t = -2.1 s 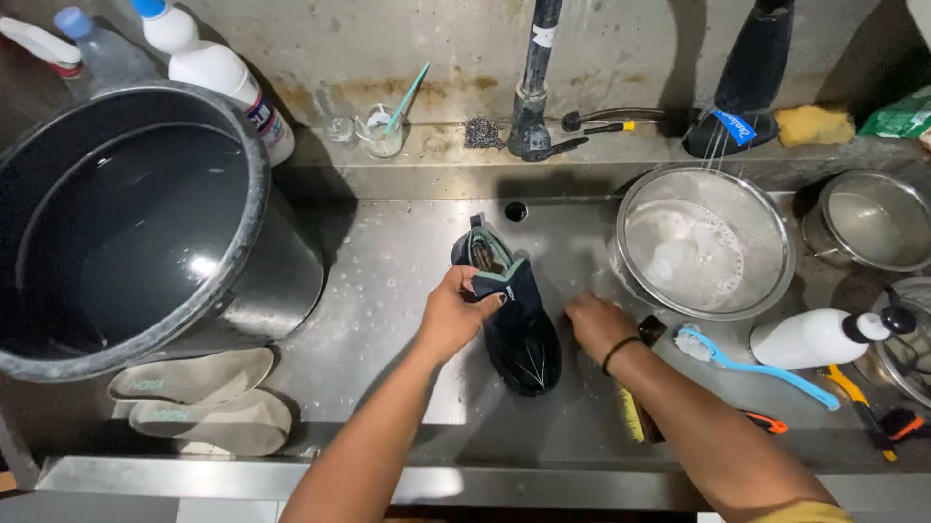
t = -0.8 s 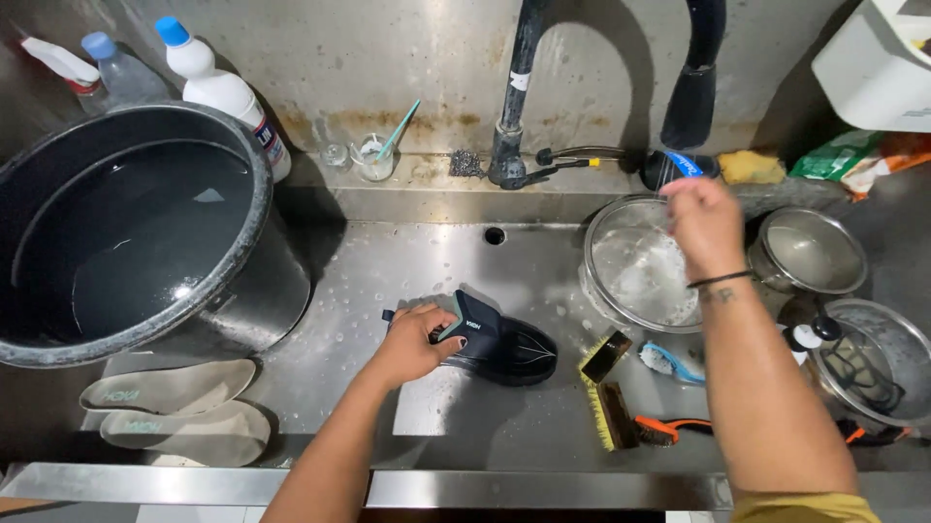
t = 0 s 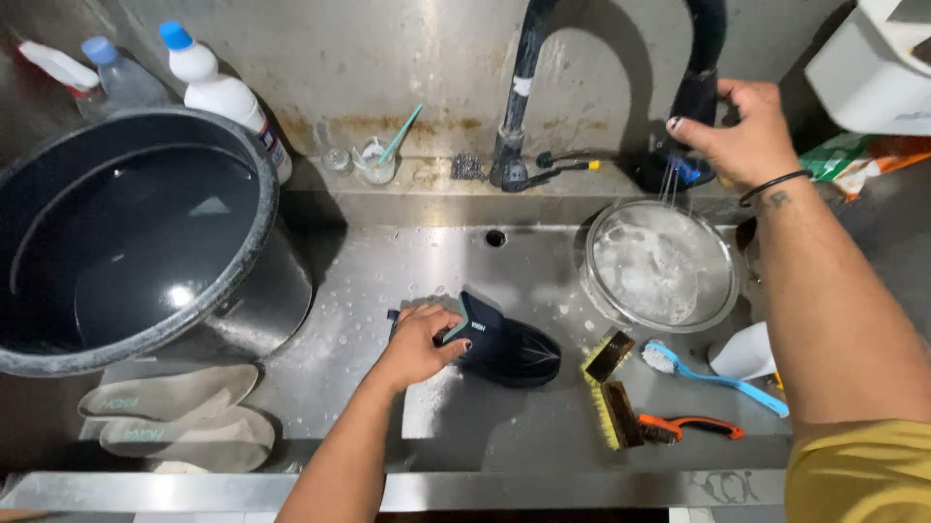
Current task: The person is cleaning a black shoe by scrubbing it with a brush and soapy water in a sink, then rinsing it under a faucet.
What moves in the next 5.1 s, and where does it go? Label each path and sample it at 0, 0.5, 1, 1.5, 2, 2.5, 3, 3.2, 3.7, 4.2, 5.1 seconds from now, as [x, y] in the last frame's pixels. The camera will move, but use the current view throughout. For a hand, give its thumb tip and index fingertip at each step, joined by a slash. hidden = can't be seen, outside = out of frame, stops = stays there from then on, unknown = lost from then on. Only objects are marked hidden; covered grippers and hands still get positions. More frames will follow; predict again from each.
black shoe with green lining: [483, 343] [479, 338] [483, 340] [490, 334] [490, 330] [486, 328] [483, 326] [484, 328] [488, 327] [484, 328] [486, 321]
small green scrub pad: [730, 113] [513, 311] [513, 314] [532, 315] [539, 315] [513, 308] [517, 304] [520, 305] [523, 317] [507, 318] [523, 306]
left hand: [467, 344]/[462, 328] [466, 344]/[467, 312] [505, 337]/[487, 315] [503, 337]/[498, 318] [518, 332]/[516, 322] [510, 330]/[515, 320] [509, 330]/[513, 318] [507, 331]/[510, 319] [516, 331]/[513, 317] [508, 337]/[513, 328] [506, 334]/[518, 326]
right hand: [679, 128]/[702, 94] [515, 320]/[502, 295] [518, 324]/[500, 316] [535, 317]/[529, 307] [534, 316]/[530, 303] [521, 307]/[511, 318] [525, 302]/[513, 324] [534, 299]/[521, 315] [533, 323]/[526, 314] [513, 316]/[507, 314] [508, 311]/[502, 320]

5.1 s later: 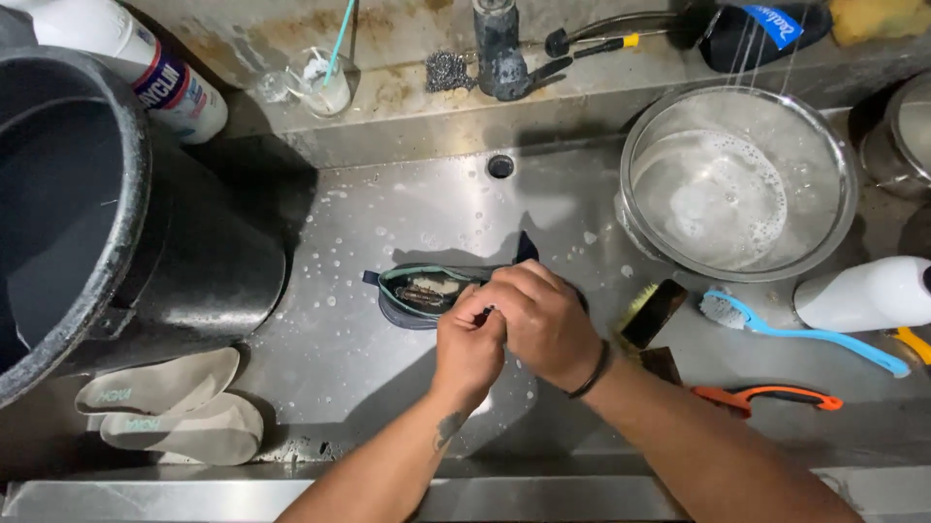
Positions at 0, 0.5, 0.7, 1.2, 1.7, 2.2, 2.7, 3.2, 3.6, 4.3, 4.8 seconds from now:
small green scrub pad: [516, 278] [528, 268] [521, 274] [536, 276] [488, 293] [486, 295] [489, 292] [493, 284] [489, 295] [489, 300] [493, 292]
left hand: [500, 310]/[516, 299] [508, 302]/[511, 275] [496, 300]/[504, 279] [503, 302]/[500, 284] [491, 299]/[501, 292] [493, 298]/[506, 285] [494, 304]/[502, 285] [493, 303]/[495, 274] [494, 304]/[495, 277] [496, 309]/[500, 283] [495, 304]/[495, 275]
right hand: [495, 287]/[488, 297] [537, 260]/[530, 257] [526, 285]/[521, 273] [537, 283]/[539, 263] [491, 296]/[487, 283] [496, 295]/[487, 286] [497, 287]/[485, 281] [502, 286]/[491, 276] [497, 288]/[490, 281] [493, 302]/[487, 298] [496, 294]/[492, 284]

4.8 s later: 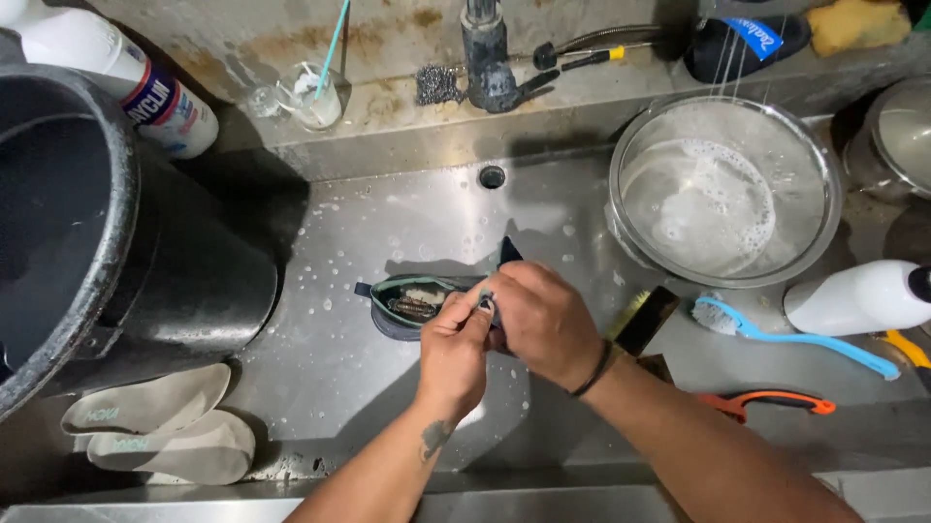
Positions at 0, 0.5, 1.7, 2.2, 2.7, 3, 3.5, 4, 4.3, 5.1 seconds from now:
small green scrub pad: [484, 298] [491, 281] hidden hidden hidden hidden hidden hidden [521, 246] [480, 275]
left hand: [487, 309]/[486, 280] [488, 306]/[492, 282] [488, 312]/[494, 292] [487, 309]/[496, 288] [487, 311]/[498, 292] [491, 313]/[503, 295] [481, 312]/[487, 287] [504, 315]/[495, 279] [486, 325]/[481, 272] [486, 319]/[488, 291]
right hand: [487, 299]/[483, 289] [507, 283]/[500, 275] [472, 303]/[485, 284] [480, 293]/[477, 293] [491, 294]/[478, 292] [472, 300]/[479, 287] [513, 276]/[499, 280] [681, 213]/[675, 215] [545, 248]/[524, 242] [495, 269]/[482, 276]

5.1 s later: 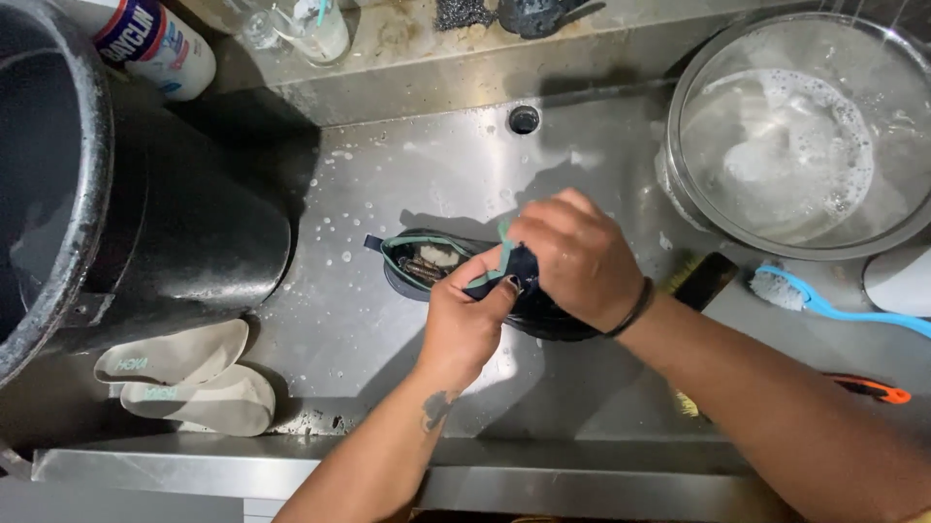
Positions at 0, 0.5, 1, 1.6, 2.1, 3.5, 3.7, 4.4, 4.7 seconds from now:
black shoe with green lining: [495, 279] [492, 276] [483, 268] [493, 276] [496, 280] [463, 314] [457, 315] [459, 307] [466, 313]
small green scrub pad: [508, 234] [515, 238] [488, 258] [550, 237] [605, 219] hidden hidden hidden hidden
left hand: [512, 281]/[516, 251] [507, 274]/[506, 229] [512, 275]/[502, 231] [520, 283]/[507, 230] [566, 370]/[566, 287] [499, 324]/[494, 274] [498, 322]/[494, 271] [503, 318]/[465, 264] [510, 321]/[468, 267]
right hand: [525, 228]/[510, 234] [529, 238]/[518, 246] [502, 268]/[488, 275] [750, 134]/[736, 131] [627, 221]/[600, 201] [562, 266]/[555, 275] [533, 286]/[526, 302] [530, 280]/[516, 280] [772, 156]/[753, 157]

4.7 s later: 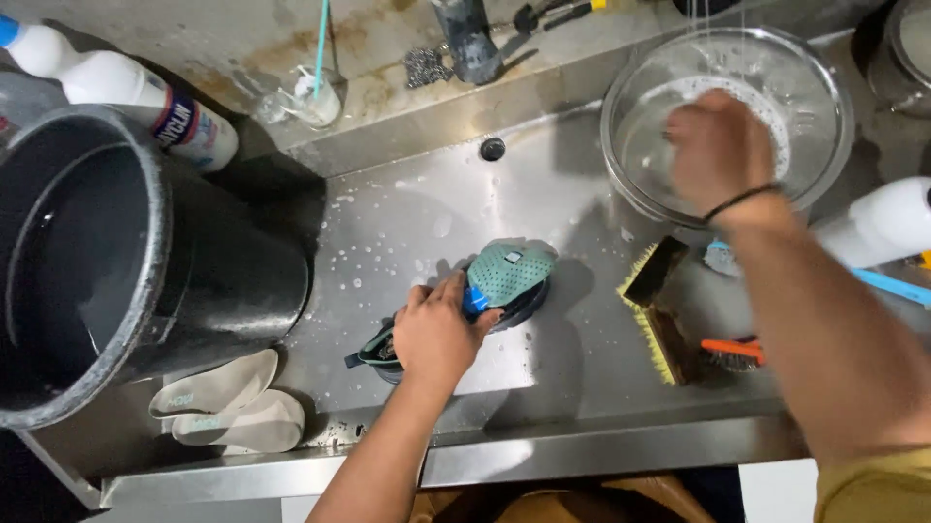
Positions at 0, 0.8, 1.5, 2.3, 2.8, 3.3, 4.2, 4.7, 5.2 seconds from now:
black shoe with green lining: [458, 312] [459, 305] [465, 305] [453, 306] [439, 307] [473, 288] [466, 299] [482, 307] [482, 305]
small green scrub pad: hidden hidden hidden hidden [418, 309] [674, 125] [512, 264] [514, 257] [523, 266]
left hand: [497, 314]/[456, 273] [497, 270]/[493, 268] [495, 273]/[496, 274] [436, 355]/[400, 282] [438, 349]/[410, 279] [473, 301]/[473, 272] [498, 296]/[481, 258] [528, 300]/[504, 261] [514, 293]/[513, 278]
right hand: [695, 147]/[682, 150] [532, 241]/[517, 244] [538, 224]/[523, 229] [530, 201]/[506, 206] [434, 312]/[423, 319] [683, 123]/[677, 119] [522, 262]/[515, 248] stops

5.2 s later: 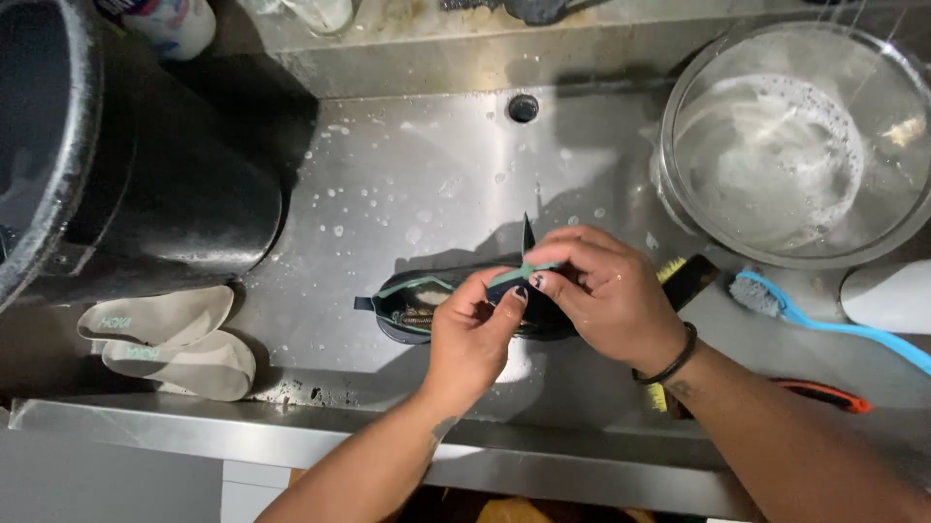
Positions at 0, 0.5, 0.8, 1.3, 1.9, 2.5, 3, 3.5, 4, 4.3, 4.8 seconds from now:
small green scrub pad: [538, 272] [526, 272] [522, 273] [509, 267] [518, 272] [512, 276] [508, 280] [507, 275] [512, 275] hidden hidden
right hand: [540, 268]/[532, 256] [537, 266]/[525, 268] [530, 272]/[526, 261] [512, 273]/[500, 270] [534, 255]/[520, 261] [522, 271]/[507, 264] [522, 263]/[506, 262] [528, 258]/[505, 257] [531, 257]/[508, 259] [522, 265]/[497, 267] [508, 271]/[488, 276]

